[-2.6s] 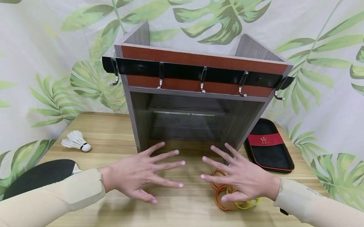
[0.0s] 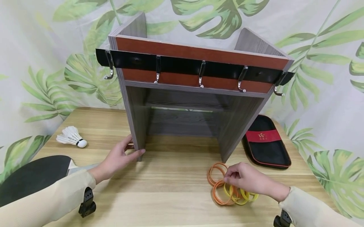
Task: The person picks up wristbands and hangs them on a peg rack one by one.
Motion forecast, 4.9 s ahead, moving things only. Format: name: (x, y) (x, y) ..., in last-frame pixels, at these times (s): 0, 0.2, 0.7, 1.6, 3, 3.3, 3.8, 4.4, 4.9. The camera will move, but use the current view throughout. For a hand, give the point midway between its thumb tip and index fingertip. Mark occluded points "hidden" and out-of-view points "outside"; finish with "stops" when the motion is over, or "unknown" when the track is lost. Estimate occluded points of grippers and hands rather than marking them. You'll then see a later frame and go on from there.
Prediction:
orange wristband: (223, 192) (222, 193) (207, 183) (145, 132) (117, 92) (112, 90) stops
right hand: (217, 181) (217, 181) (208, 174) (156, 133) (127, 107) (132, 110) (165, 140) (228, 162) (240, 178)

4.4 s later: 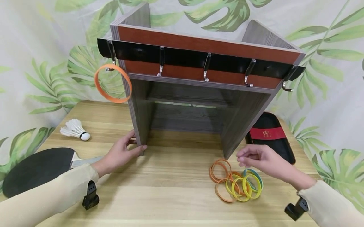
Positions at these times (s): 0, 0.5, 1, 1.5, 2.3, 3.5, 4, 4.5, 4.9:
yellow wristband: (252, 187) (252, 187) (253, 188) (256, 187) (202, 154) (162, 90) (158, 89) stops
right hand: (231, 159) (242, 175) (244, 179) (251, 178) (204, 151) (169, 102) (166, 106) (193, 130) (216, 154)

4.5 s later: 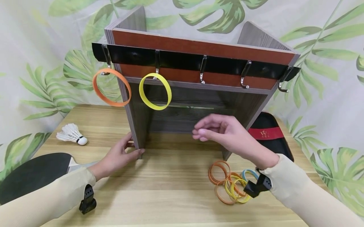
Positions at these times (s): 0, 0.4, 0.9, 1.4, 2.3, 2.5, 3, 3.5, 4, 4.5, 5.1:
orange wristband: (226, 193) (226, 193) (226, 193) (225, 192) (224, 183) (219, 173) (204, 140) (201, 101) (196, 92) stops
right hand: (191, 132) (214, 156) (228, 182) (226, 185) (225, 174) (220, 167) (210, 138) (210, 108) (202, 103) (202, 106) (214, 131)

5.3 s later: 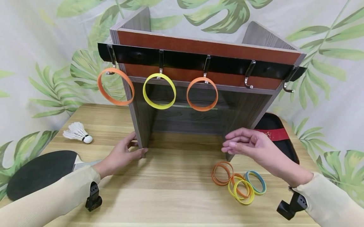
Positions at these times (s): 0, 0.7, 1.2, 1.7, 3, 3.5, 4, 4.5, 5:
yellow wristband: (244, 192) (244, 192) (244, 192) (245, 193) (244, 112) (244, 98) stops
right hand: (221, 142) (236, 176) (233, 181) (235, 183) (248, 116) (247, 106) (241, 111) (232, 133) (231, 153)

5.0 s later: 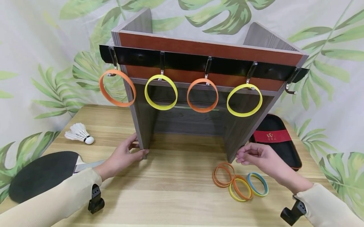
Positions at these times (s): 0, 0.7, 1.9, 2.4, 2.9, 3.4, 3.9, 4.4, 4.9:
orange wristband: (224, 174) (224, 174) (232, 166) (251, 144) (288, 104) (282, 102) stops
right hand: (232, 154) (224, 169) (234, 160) (256, 141) (286, 110) (283, 110) (276, 115) (249, 146) (246, 170)

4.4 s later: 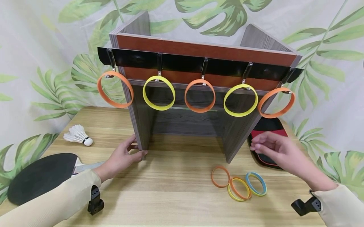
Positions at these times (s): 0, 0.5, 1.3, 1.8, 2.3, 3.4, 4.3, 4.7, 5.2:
blue wristband: (256, 183) (256, 183) (257, 183) (259, 180) (243, 180) (154, 162) (116, 87) (116, 90) (111, 89)
right hand: (247, 146) (244, 170) (246, 174) (252, 171) (241, 171) (161, 154) (127, 105) (124, 105) (125, 112)

